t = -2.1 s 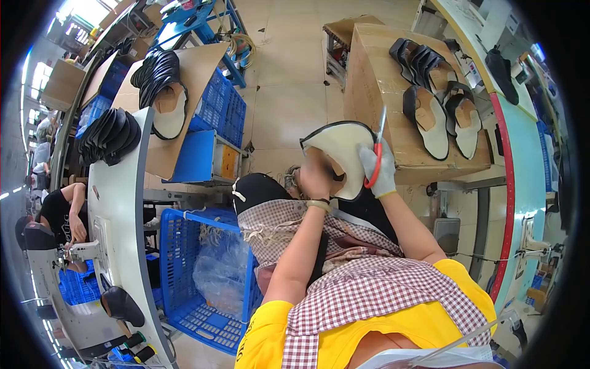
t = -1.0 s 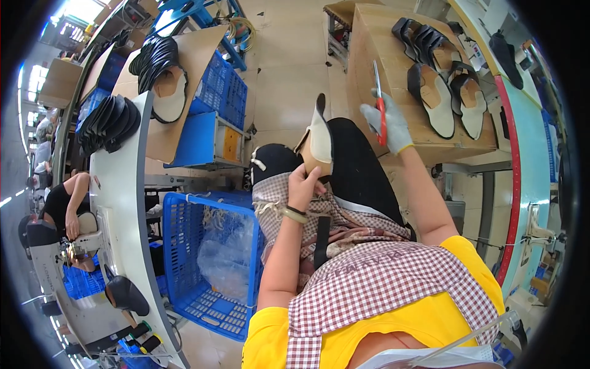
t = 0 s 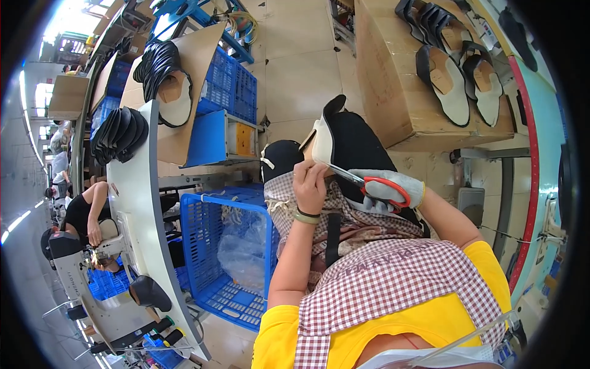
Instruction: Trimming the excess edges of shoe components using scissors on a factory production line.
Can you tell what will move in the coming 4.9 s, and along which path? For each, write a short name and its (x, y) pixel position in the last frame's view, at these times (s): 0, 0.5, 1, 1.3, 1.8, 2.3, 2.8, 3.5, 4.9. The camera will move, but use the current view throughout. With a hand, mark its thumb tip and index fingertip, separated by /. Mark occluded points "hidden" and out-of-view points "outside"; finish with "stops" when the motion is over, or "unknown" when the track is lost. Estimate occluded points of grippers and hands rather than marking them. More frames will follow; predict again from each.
red-handled scissors: (362, 183) (356, 180) (351, 183) (350, 184) (355, 191) (370, 200) (371, 196) (375, 180) (384, 186)
black shoe upper with cream lining: (322, 140) (320, 139) (322, 138) (324, 139) (326, 154) (342, 159) (343, 160) (342, 153) (349, 164)
left hand: (322, 169)/(322, 166) (323, 169)/(321, 167) (325, 171)/(324, 169) (317, 168)/(317, 169) (338, 179)/(340, 179) (360, 195)/(360, 195) (364, 200)/(364, 202) (371, 212)/(368, 209) (359, 177)/(364, 181)
right hand: (368, 185)/(354, 175) (361, 180)/(347, 172) (356, 182)/(344, 175) (355, 184)/(344, 174) (363, 190)/(352, 181) (374, 198)/(367, 187) (377, 194)/(370, 181) (377, 183)/(373, 169) (385, 197)/(380, 180)

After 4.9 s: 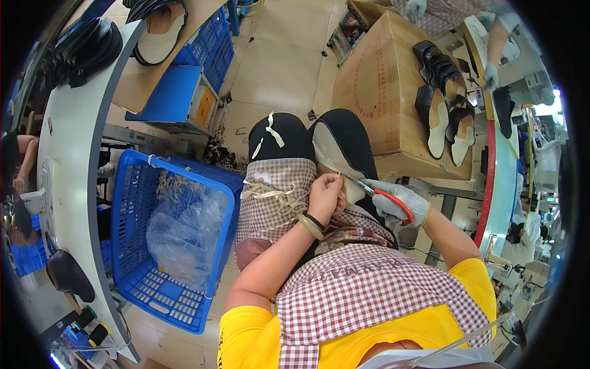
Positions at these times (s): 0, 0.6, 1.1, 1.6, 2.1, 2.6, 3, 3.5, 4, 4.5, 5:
red-handled scissors: (372, 191) (371, 186) (363, 181) (352, 175) (356, 182) (386, 181) (372, 168) (373, 191) (372, 189) (380, 177) (377, 168)
black shoe upper with cream lining: (334, 161) (335, 160) (336, 156) (335, 152) (344, 151) (361, 165) (345, 162) (354, 166) stops
left hand: (342, 177)/(344, 182) (342, 175)/(344, 178) (350, 181)/(351, 184) (353, 195)/(355, 197) (336, 160)/(323, 153) (358, 175)/(352, 162) (342, 162)/(339, 159) (343, 168)/(339, 168) (344, 171)/(341, 172) (349, 176)/(345, 175) (351, 180)/(347, 177)
right hand: (374, 201)/(365, 185) (378, 189)/(366, 180) (364, 181)/(360, 184) (348, 172)/(350, 182) (361, 184)/(351, 174) (402, 177)/(381, 193) (376, 170)/(369, 183) (380, 200)/(364, 184) (379, 193)/(364, 183) (384, 188)/(369, 174) (382, 177)/(366, 163)

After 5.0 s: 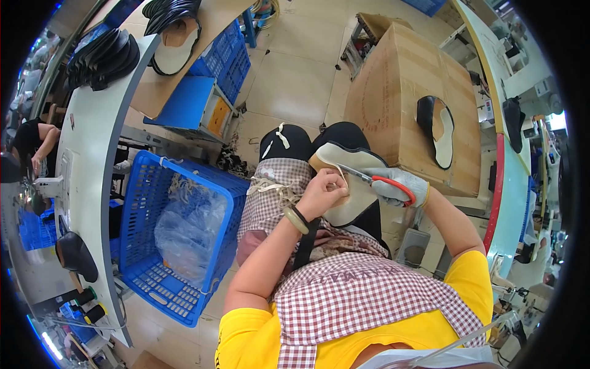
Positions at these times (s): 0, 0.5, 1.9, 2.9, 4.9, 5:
red-handled scissors: (372, 180) (360, 174) (352, 179) (341, 202) (350, 199) (351, 198)
black shoe upper with cream lining: (348, 180) (347, 180) (342, 178) (314, 175) (337, 174) (337, 174)
thin cream trimmed strip: (343, 176) (336, 174) (311, 152) (299, 185) (206, 172) (214, 171)
left hand: (346, 191)/(343, 188) (347, 204)/(346, 201) (311, 152)/(310, 149) (301, 189)/(302, 189) (256, 170)/(253, 160) (270, 171)/(269, 159)
right hand: (374, 189)/(362, 175) (361, 173)/(356, 179) (361, 174)/(349, 183) (347, 208)/(333, 194) (351, 202)/(343, 198) (351, 203)/(343, 197)

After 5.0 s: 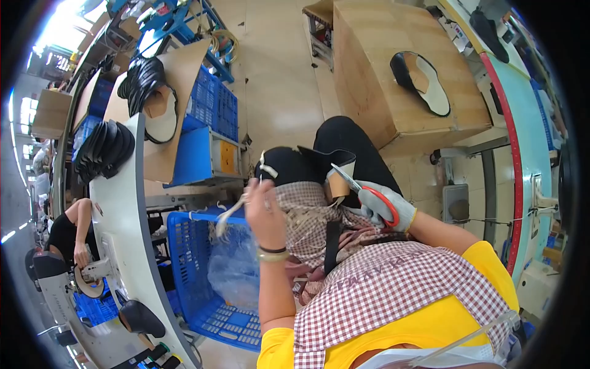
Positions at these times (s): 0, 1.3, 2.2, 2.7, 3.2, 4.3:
red-handled scissors: (359, 188) (445, 107) (470, 84) (425, 99) (335, 109) (374, 119)
black shoe upper with cream lining: (336, 172) (384, 107) (420, 78) stops
black shoe upper with cream lining: (160, 114) (160, 114) (160, 114) (154, 123) (196, 104) (338, 146)
left hand: (275, 196)/(269, 186) (346, 110)/(344, 85) (199, 172)/(199, 171) (161, 140)/(159, 145) (216, 113)/(212, 108) (286, 149)/(303, 149)
right hand: (360, 193)/(353, 190) (435, 99)/(442, 82) (462, 72)/(469, 73) (418, 100)/(419, 79) (328, 119)/(327, 99) (364, 131)/(364, 110)

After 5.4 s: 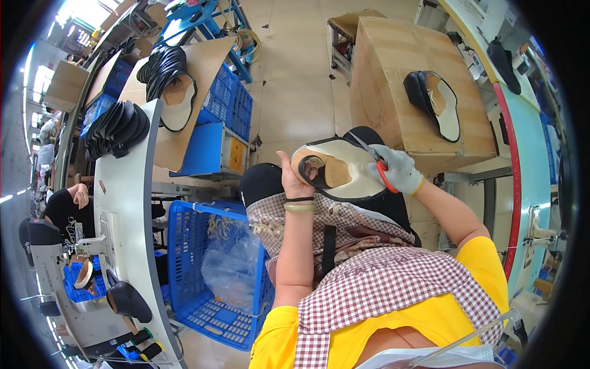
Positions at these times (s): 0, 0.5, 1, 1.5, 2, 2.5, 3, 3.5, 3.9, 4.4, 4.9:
red-handled scissors: (379, 161) (380, 115) (374, 119) (370, 101) (355, 112) (375, 163) (371, 202) (370, 197) (367, 193) (359, 194) (352, 196)
black shoe upper with cream lining: (339, 170) (355, 145) (345, 136) (344, 139) (346, 152) (321, 157) (326, 152) (328, 151) (326, 151) (328, 148) (328, 144)
left hand: (273, 155)/(297, 159) (350, 191)/(339, 158) (335, 158)/(337, 152) (285, 158)/(303, 153) (331, 183)/(324, 174) (319, 181)/(308, 175) (329, 185)/(328, 182) (326, 186)/(326, 183) (324, 185)/(324, 183) (322, 185)/(321, 184) (321, 184)/(320, 185)
right hand: (370, 164)/(370, 144) (376, 116)/(377, 100) (375, 121)/(372, 107) (366, 109)/(366, 93) (354, 118)/(351, 102) (375, 176)/(365, 153) (381, 199)/(363, 194) (377, 194)/(360, 191) (373, 191)/(356, 189) (366, 192)/(351, 192) (358, 196)/(343, 190)

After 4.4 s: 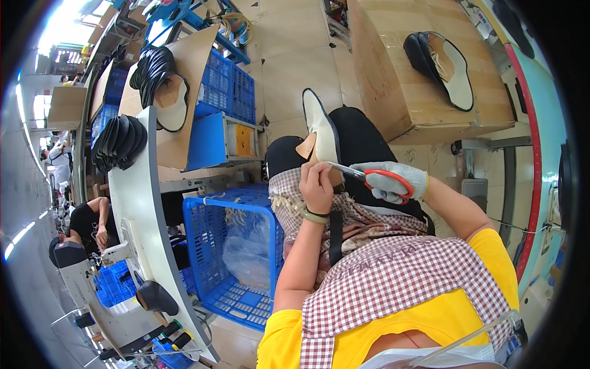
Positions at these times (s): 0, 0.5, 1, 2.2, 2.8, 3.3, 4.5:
red-handled scissors: (364, 176) (356, 179) (351, 178) (362, 187) (380, 196) (377, 200) (390, 188)
black shoe upper with cream lining: (320, 134) (320, 132) (326, 133) (332, 146) (343, 156) (332, 160) (350, 154)
left hand: (325, 167)/(325, 166) (324, 167)/(324, 167) (320, 166)/(323, 166) (353, 194)/(351, 195) (358, 224)/(356, 221) (328, 192)/(325, 192) (364, 186)/(364, 193)
right hand: (370, 176)/(356, 174) (361, 180)/(348, 171) (356, 181)/(346, 170) (372, 185)/(358, 174) (383, 200)/(377, 186) (380, 207)/(376, 189) (392, 183)/(386, 180)

